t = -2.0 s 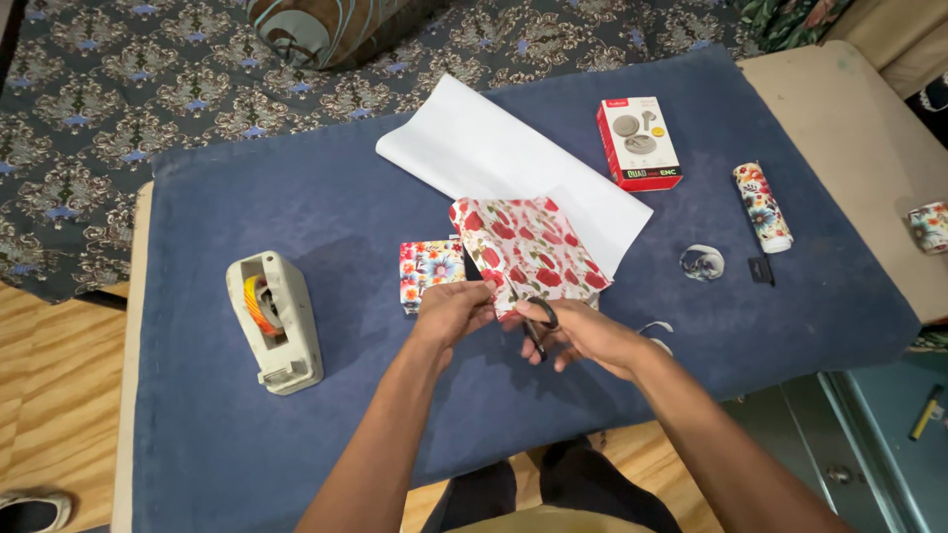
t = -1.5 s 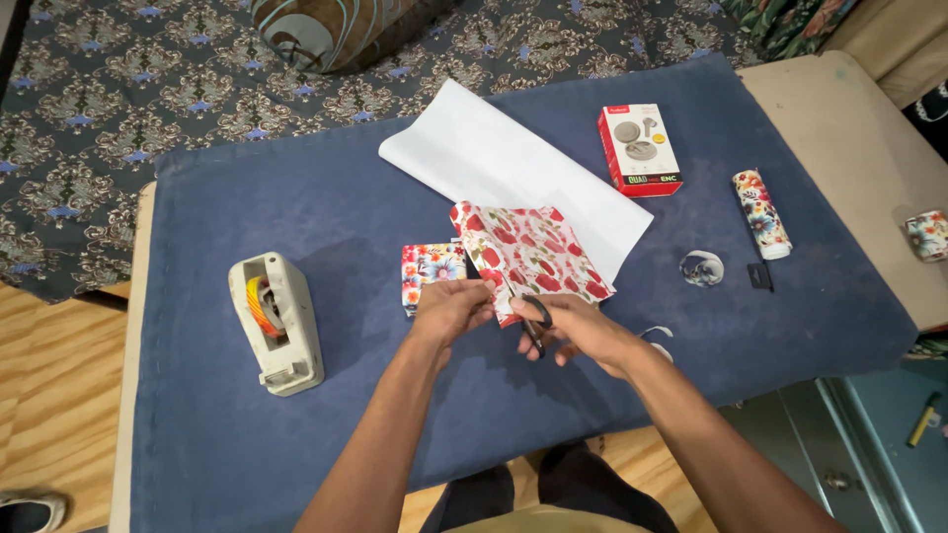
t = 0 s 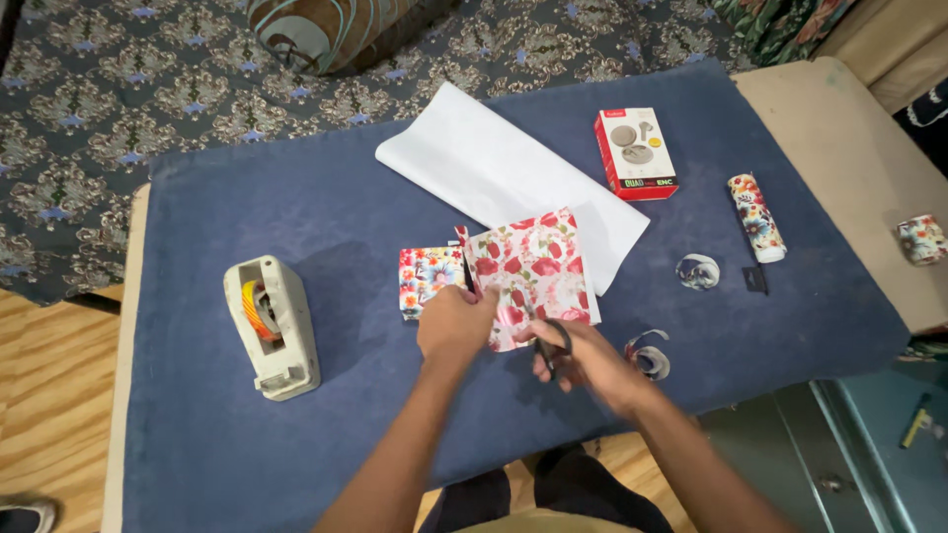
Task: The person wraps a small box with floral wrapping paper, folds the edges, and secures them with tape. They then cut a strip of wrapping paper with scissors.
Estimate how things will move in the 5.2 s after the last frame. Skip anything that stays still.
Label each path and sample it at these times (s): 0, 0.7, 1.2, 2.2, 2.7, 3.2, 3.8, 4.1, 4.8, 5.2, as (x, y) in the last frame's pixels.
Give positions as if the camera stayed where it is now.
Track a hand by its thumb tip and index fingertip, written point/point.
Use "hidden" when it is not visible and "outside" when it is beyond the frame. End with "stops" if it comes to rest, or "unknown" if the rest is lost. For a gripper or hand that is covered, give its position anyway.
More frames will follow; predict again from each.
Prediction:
black-handled scissors: (541, 332) (533, 352) (511, 354) (521, 367) (539, 339) (544, 331) (543, 325) (539, 315) (532, 306) (530, 297)
red floral wrapping paper sheet: (532, 275) (531, 275) (543, 293) (528, 317) (534, 300) (543, 285) (543, 277) (539, 275) (537, 279) (539, 271)
left hand: (496, 292)/(470, 309) (472, 308)/(473, 305) (488, 318)/(476, 330) (478, 317)/(483, 316) (484, 290)/(493, 288) (493, 276)/(503, 273) (497, 270)/(506, 268) (496, 272)/(508, 267) (490, 270)/(506, 260) (495, 263)/(511, 258)
right hand: (540, 322)/(522, 345) (527, 344)/(513, 354) (508, 341)/(499, 369) (524, 356)/(509, 382) (553, 330)/(519, 353) (555, 320)/(534, 346) (544, 312)/(537, 341) (541, 302)/(534, 335) (536, 287)/(527, 334) (532, 278)/(523, 319)

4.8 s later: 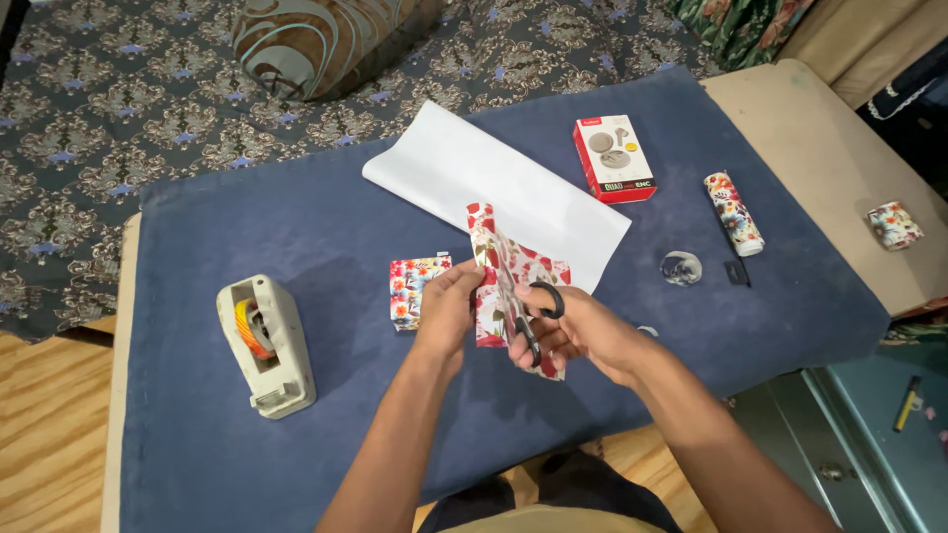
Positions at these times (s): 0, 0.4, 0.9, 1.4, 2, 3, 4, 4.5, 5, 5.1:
black-handled scissors: (520, 305) (517, 296) (518, 289) (512, 288) (515, 294) (512, 287) (510, 295) (515, 284) stops
red floral wrapping paper sheet: (524, 281) (527, 273) (529, 265) (525, 260) (524, 270) (519, 270) (511, 283) stops
left hand: (478, 274)/(494, 265) (483, 267)/(498, 262) (489, 266)/(497, 262) (489, 266)/(498, 261) (488, 265)/(496, 263) (478, 257)/(492, 265) (465, 239)/(476, 252) (480, 252)/(492, 261) stops
right hand: (522, 285)/(516, 334) (518, 277)/(512, 319) (513, 272)/(511, 307) (506, 273)/(510, 313) (500, 283)/(510, 311) (505, 271)/(510, 307) (490, 288)/(520, 303) (501, 265)/(506, 300) stops

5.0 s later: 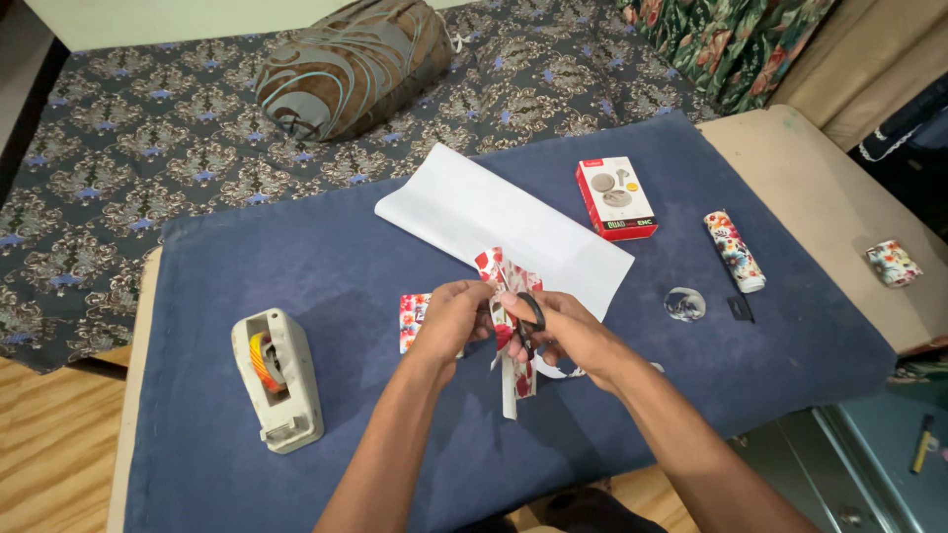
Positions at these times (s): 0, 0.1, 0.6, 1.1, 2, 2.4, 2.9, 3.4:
black-handled scissors: (518, 314) (519, 314) (521, 325) (515, 313) (531, 313) (581, 350) (573, 352) (565, 355)
red floral wrapping paper sheet: (517, 314) (517, 314) (511, 324) (511, 331) (528, 360) stops
strip of red floral wrapping paper: hidden hidden hidden hidden (460, 288) (406, 312) (400, 295) (399, 301)
left hand: (489, 286)/(497, 301) (488, 286)/(497, 299) (482, 279)/(495, 299) (478, 280)/(494, 292) (446, 270)/(456, 270) (363, 268)/(371, 270) (368, 278)/(377, 269) (357, 301)/(362, 306)
right hand: (507, 295)/(517, 330) (505, 297)/(515, 329) (502, 309)/(518, 332) (509, 296)/(506, 338) (517, 313)/(530, 324) (582, 367)/(593, 357) (468, 306)/(473, 279) (453, 295)/(448, 286)

